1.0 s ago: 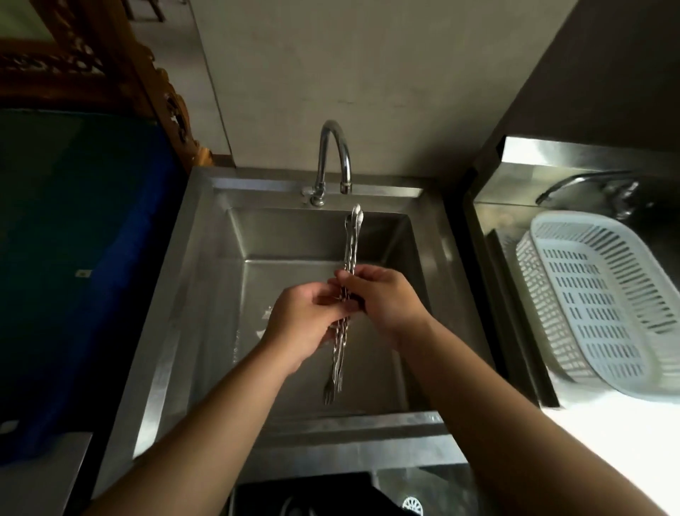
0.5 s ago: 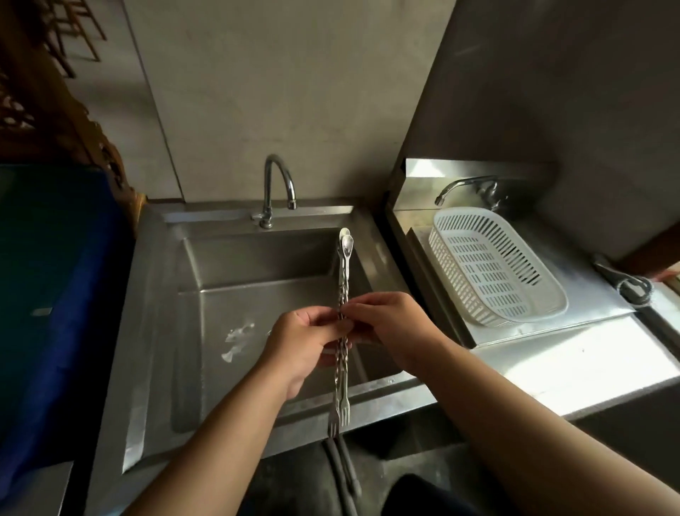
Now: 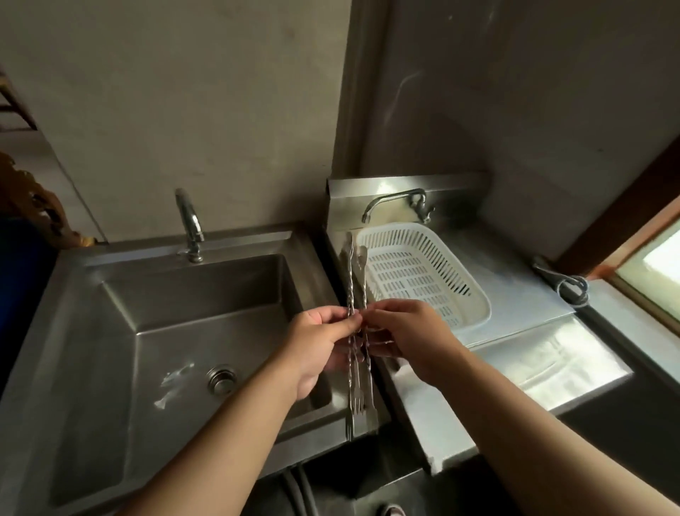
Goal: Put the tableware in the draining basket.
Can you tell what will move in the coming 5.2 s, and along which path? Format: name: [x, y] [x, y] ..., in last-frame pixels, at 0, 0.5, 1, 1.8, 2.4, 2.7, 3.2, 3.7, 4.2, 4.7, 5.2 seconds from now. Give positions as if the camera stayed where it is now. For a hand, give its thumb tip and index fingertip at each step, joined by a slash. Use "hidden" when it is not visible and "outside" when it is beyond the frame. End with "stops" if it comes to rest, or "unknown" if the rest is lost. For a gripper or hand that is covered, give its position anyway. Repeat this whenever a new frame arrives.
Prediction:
long metal bar spoon with fork end: [367, 332] [462, 297] [427, 292] [436, 287] stops
long metal bar spoon with fork end: [354, 332] [428, 297] [412, 300] [415, 293] [426, 272] [424, 282] [412, 296] [416, 295] stops
long metal bar spoon with fork end: [351, 336] [427, 307] [411, 309] [414, 301] [420, 283] [405, 289] [400, 293] [407, 291] [417, 283] [402, 294] [395, 298]
left hand: [359, 320]/[362, 320] [436, 291]/[430, 294] [417, 294]/[415, 295] [421, 288]/[417, 287] [427, 274]/[422, 271] [412, 281]/[405, 278] [406, 284]/[399, 280] [414, 282]/[407, 279] [423, 272]/[416, 272] [436, 337]/[395, 290] [427, 335]/[390, 283]
right hand: [365, 316]/[361, 320] [454, 285]/[453, 283] [421, 283]/[426, 280] [419, 278]/[421, 285] [434, 290]/[433, 292] [429, 294]/[428, 294] [422, 304]/[421, 305] [423, 300]/[426, 303] [423, 298]/[424, 298] [409, 300]/[408, 302] [403, 305]/[401, 307]

